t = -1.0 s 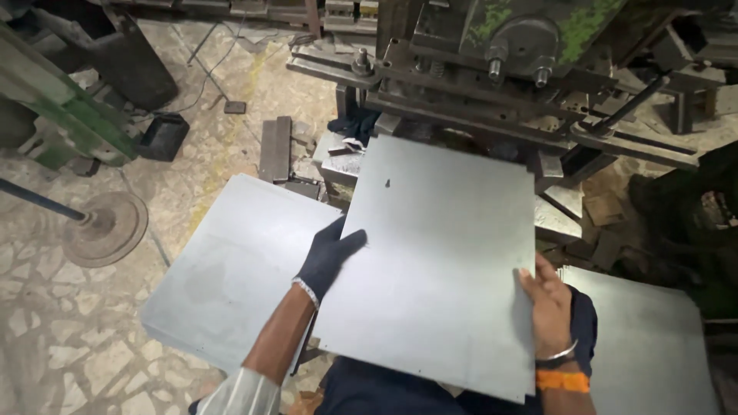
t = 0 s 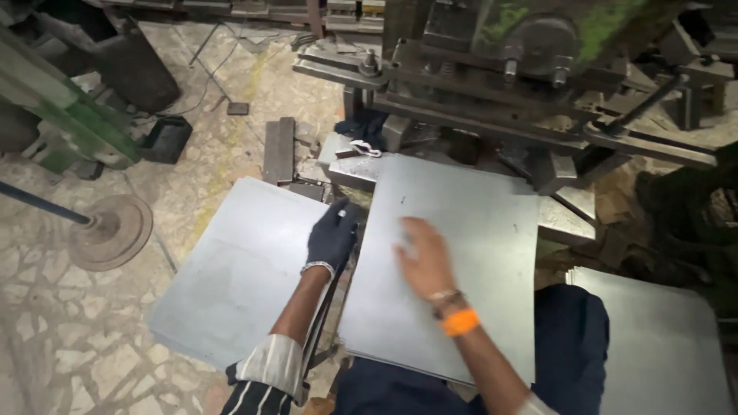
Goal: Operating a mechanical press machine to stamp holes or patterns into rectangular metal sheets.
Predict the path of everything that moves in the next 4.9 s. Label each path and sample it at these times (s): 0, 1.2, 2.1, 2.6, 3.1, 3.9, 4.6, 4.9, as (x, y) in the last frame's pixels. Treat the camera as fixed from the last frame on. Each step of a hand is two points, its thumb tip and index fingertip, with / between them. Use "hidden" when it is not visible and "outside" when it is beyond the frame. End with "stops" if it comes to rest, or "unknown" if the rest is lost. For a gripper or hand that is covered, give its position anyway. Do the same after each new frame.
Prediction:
rectangular metal sheet: (248, 271) (255, 250) (217, 207) (328, 239) (446, 262) (478, 178) (479, 162) (480, 164)
left hand: (356, 211)/(348, 201) (210, 228)/(183, 238) (135, 176)/(120, 197) (262, 228)/(241, 215) (354, 246)/(360, 232) (402, 160)/(388, 146) (412, 134)/(405, 129) (409, 134)/(400, 127)
right hand: (398, 251)/(403, 223) (290, 274)/(284, 245) (282, 224)/(315, 203) (411, 230)/(415, 214) (521, 271)/(524, 256) (553, 188)/(549, 180) (551, 153)/(555, 153) (550, 150)/(555, 149)

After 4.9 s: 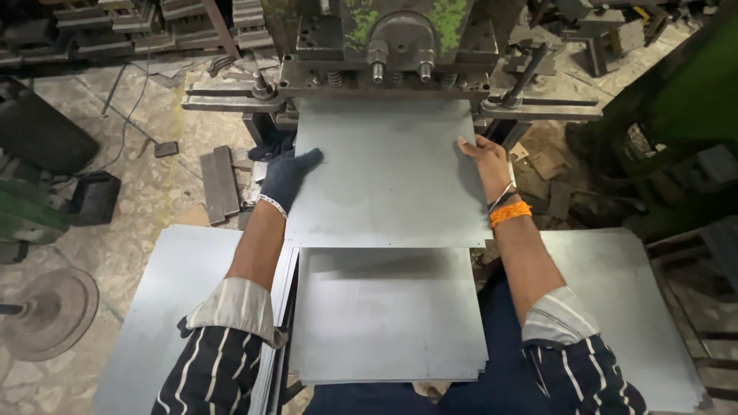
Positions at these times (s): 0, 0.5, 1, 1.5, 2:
rectangular metal sheet: (389, 169) (385, 169) (384, 175) (379, 235) (374, 272)
left hand: (318, 154)/(310, 149) (322, 153)/(311, 149) (321, 153)/(308, 147) (318, 236)/(296, 208) (286, 244)/(275, 231)
right hand: (453, 140)/(459, 138) (457, 143)/(461, 144) (455, 142)/(457, 141) (456, 226)/(465, 203) (457, 234)/(469, 216)

